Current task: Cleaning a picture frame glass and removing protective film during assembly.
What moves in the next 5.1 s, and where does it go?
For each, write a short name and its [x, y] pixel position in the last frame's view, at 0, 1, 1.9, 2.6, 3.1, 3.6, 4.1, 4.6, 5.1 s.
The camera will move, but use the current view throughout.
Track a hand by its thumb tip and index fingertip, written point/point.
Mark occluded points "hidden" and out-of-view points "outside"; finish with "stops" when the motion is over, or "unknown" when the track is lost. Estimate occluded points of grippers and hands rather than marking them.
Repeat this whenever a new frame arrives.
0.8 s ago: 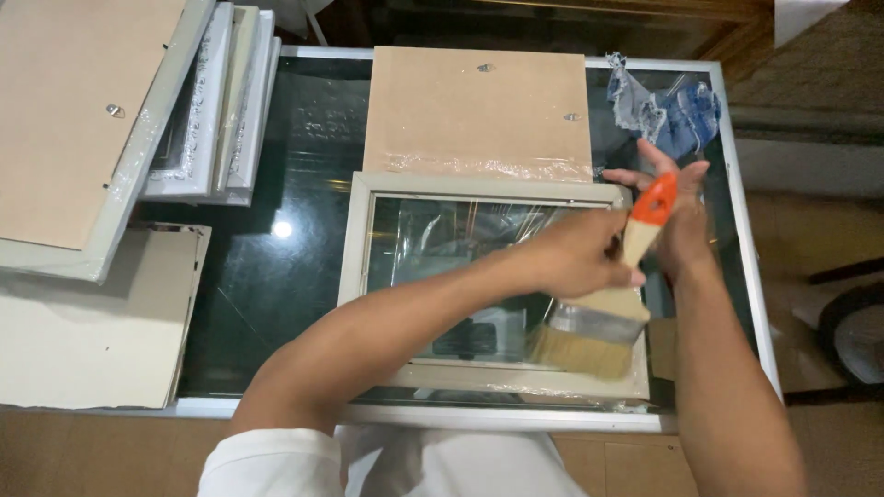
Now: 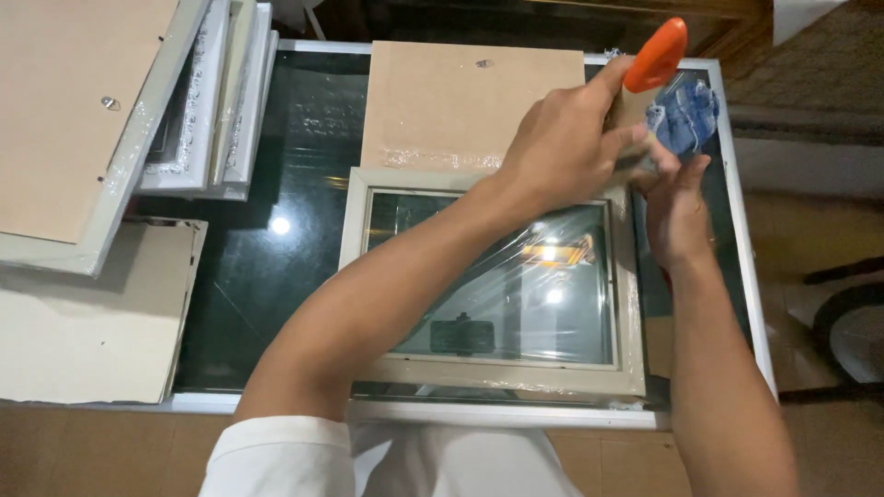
wide paintbrush with orange-tipped handle: [633, 117] [574, 119] [527, 292] [476, 136] [461, 189] [426, 206] [408, 262] [413, 304] [440, 293]
left hand: [643, 140]/[638, 89] [585, 142]/[578, 98] [540, 276]/[535, 257] [488, 149]/[485, 104] [470, 188]/[463, 172] [438, 200]/[427, 183] [424, 243]/[420, 227] [437, 288]/[433, 271] [463, 279]/[456, 261]
right hand: [711, 164]/[640, 137] [696, 163]/[640, 136] [691, 164]/[642, 142] [693, 168]/[642, 146] [692, 166]/[647, 146] [695, 166]/[649, 146] [693, 165]/[649, 144] stops

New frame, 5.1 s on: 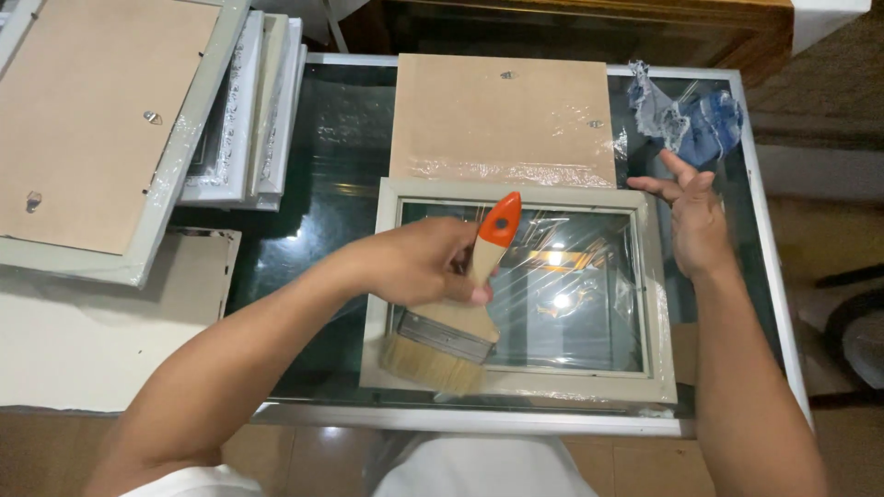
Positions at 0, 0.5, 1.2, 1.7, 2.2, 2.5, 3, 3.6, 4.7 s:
wide paintbrush with orange-tipped handle: [463, 300] [482, 283] [532, 303] [535, 265] [537, 179] [572, 173] [572, 105] [642, 159] [624, 184]
left hand: [486, 285]/[478, 267] [502, 274]/[493, 258] [548, 299]/[545, 277] [550, 265]/[542, 242] [553, 180]/[547, 146] [583, 194]/[589, 148] [591, 116]/[590, 60] [655, 159]/[645, 136] [386, 154]/[374, 151]
right hand: [713, 169]/[664, 151] [714, 174]/[664, 154] [717, 170]/[667, 152] [714, 173]/[665, 153] [705, 173]/[661, 154] [707, 171]/[661, 151] [707, 180]/[659, 157] [745, 171]/[662, 148] [569, 187]/[570, 153]

